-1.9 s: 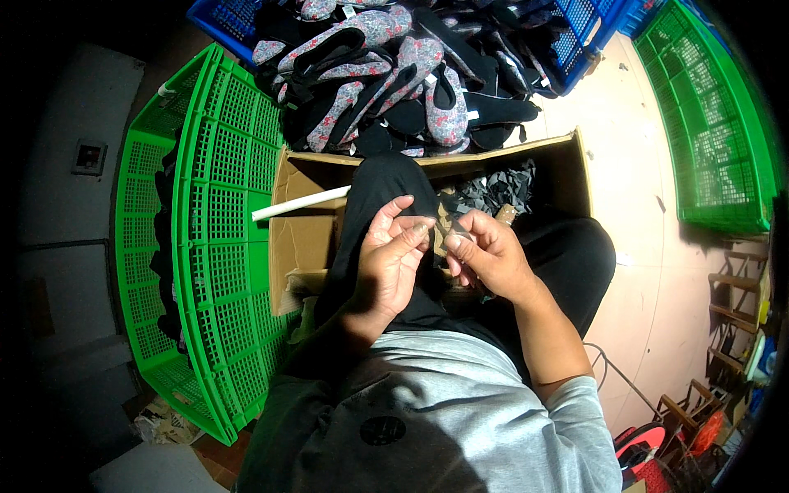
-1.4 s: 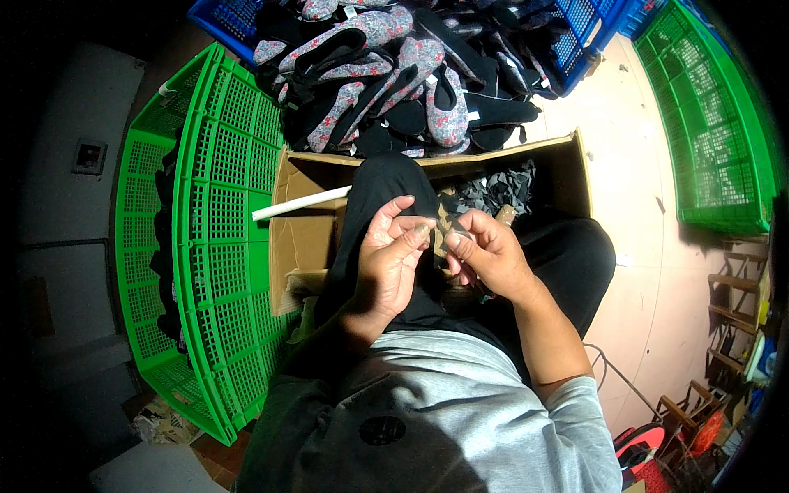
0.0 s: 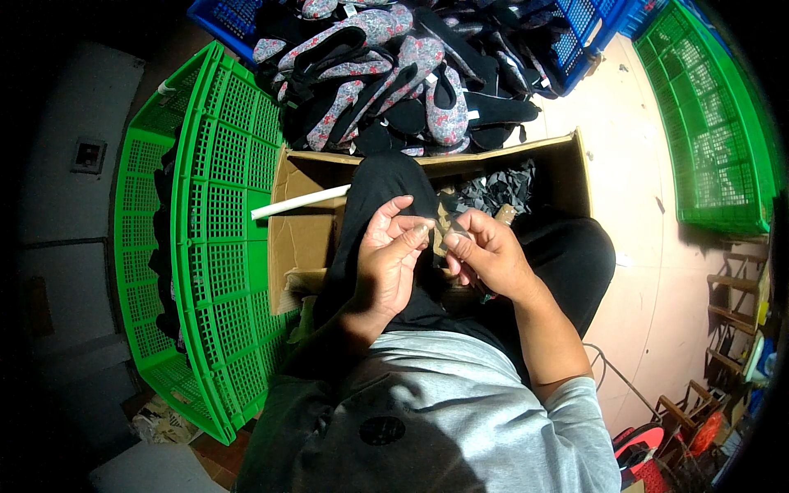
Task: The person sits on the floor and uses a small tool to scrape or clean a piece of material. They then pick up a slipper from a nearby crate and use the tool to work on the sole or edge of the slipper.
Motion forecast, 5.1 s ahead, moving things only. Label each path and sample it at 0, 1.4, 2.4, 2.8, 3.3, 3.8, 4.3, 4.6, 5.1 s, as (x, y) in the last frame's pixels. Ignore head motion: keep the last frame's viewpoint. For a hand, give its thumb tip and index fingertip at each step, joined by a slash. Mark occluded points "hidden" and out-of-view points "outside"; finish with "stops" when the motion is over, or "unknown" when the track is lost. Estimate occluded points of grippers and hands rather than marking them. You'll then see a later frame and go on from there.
small scissors with red handles: (462, 232) (463, 227) (462, 237) (458, 240) (478, 216) (458, 239) stops
left hand: (417, 229)/(409, 200) (407, 217)/(422, 202) (425, 227)/(433, 224) (417, 225)/(424, 225) (431, 237)/(429, 204) (418, 230)/(402, 191) (423, 232)/(403, 189) (425, 234)/(403, 191) unknown
right hand: (450, 236)/(455, 245) (454, 233)/(457, 239) (449, 239)/(451, 246) (445, 242)/(450, 249) (468, 219)/(469, 226) (445, 243)/(451, 251) stops

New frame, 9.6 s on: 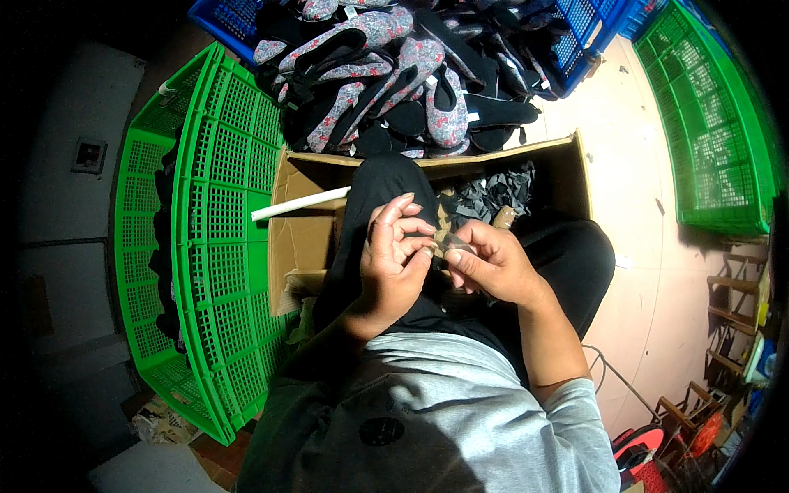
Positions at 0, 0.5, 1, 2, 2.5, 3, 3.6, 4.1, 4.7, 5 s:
small scissors with red handles: (457, 245) (457, 245) (456, 244) (485, 207) (507, 196) (497, 202) (493, 202) (483, 211) stops
left hand: (429, 248)/(407, 196) (430, 241)/(405, 190) (431, 243)/(408, 193) (440, 221)/(447, 192) (450, 226)/(463, 193) (453, 225)/(457, 185) (447, 225)/(454, 186) (457, 238)/(472, 205) stops
right hand: (450, 255)/(456, 259) (448, 253)/(455, 258) (447, 252)/(454, 257) (469, 201)/(471, 205) (488, 197)/(487, 193) (480, 200)/(478, 197) (475, 194)/(468, 191) (452, 210)/(450, 190) stops

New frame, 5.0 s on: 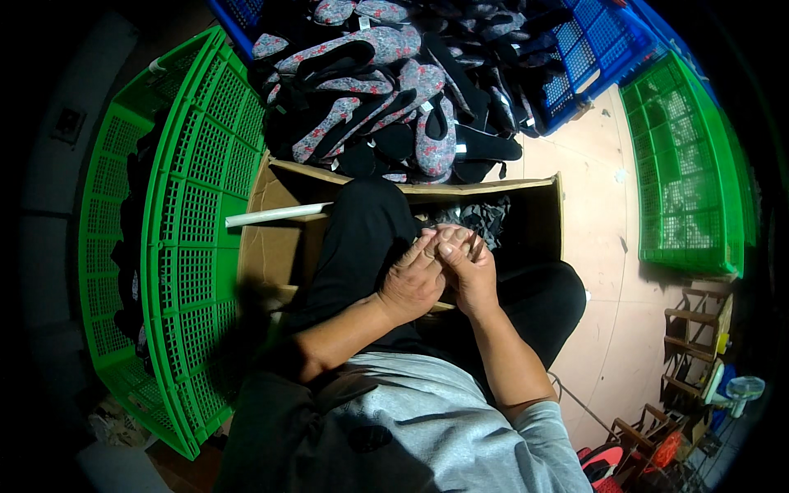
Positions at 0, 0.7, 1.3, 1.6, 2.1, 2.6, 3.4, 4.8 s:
small scissors with red handles: (475, 251) (476, 247) (465, 264) (461, 257) (462, 257) (463, 258) (463, 259) (473, 248)
left hand: (442, 273)/(459, 240) (442, 270)/(459, 240) (408, 214)/(420, 185) (393, 204)/(422, 184) (380, 196)/(417, 181) (381, 198)/(417, 183) (382, 199)/(419, 185) (393, 205)/(426, 191)
right hand: (446, 245)/(440, 228) (447, 243)/(442, 227) (478, 227)/(453, 214) (473, 236)/(455, 203) (484, 233)/(460, 202) unknown

